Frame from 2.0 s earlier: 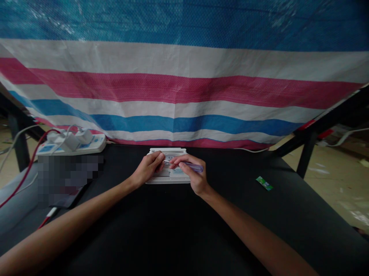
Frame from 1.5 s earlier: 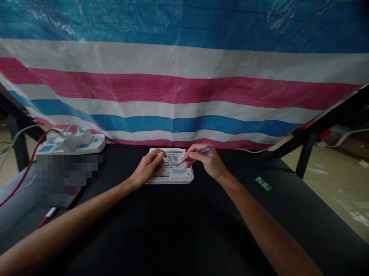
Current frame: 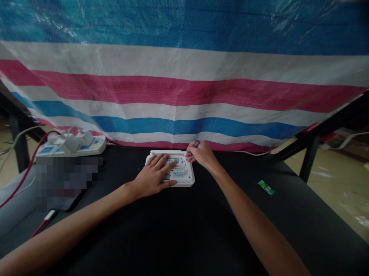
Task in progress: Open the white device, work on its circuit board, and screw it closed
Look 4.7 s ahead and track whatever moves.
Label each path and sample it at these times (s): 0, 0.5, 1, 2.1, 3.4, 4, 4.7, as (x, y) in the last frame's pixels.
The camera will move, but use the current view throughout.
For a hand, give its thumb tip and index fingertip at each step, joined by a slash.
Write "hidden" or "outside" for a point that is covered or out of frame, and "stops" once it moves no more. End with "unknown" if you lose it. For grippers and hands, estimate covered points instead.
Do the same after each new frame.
right hand: (187, 150)/(187, 152) (180, 147)/(179, 144) (185, 132)/(180, 146) (194, 132)/(192, 145) (192, 136)/(188, 143) (189, 138)/(189, 143) (191, 139)/(193, 141)

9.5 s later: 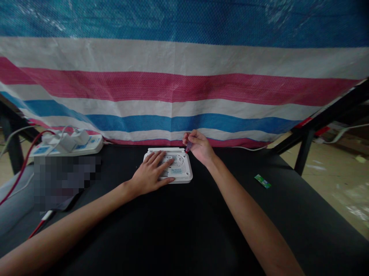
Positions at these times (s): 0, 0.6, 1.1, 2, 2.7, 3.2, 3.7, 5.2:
right hand: (189, 138)/(193, 138) (191, 132)/(189, 137) (189, 134)/(193, 139) (188, 132)/(186, 137) (182, 138)/(182, 145) (185, 144)/(181, 143) (185, 149)/(181, 148) (186, 148)/(177, 141)

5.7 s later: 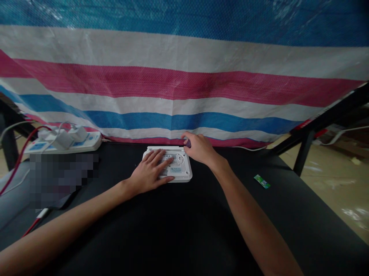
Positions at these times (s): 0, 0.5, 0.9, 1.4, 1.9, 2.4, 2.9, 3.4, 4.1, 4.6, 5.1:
right hand: (186, 146)/(180, 139) (183, 146)/(179, 141) (186, 149)/(176, 144) (184, 145)/(182, 145) (184, 145)/(184, 142) (184, 148)/(176, 141) (184, 147)/(181, 141) (184, 146)/(182, 140) (183, 145)/(185, 141) (181, 143)/(187, 144) (185, 143)/(184, 143)

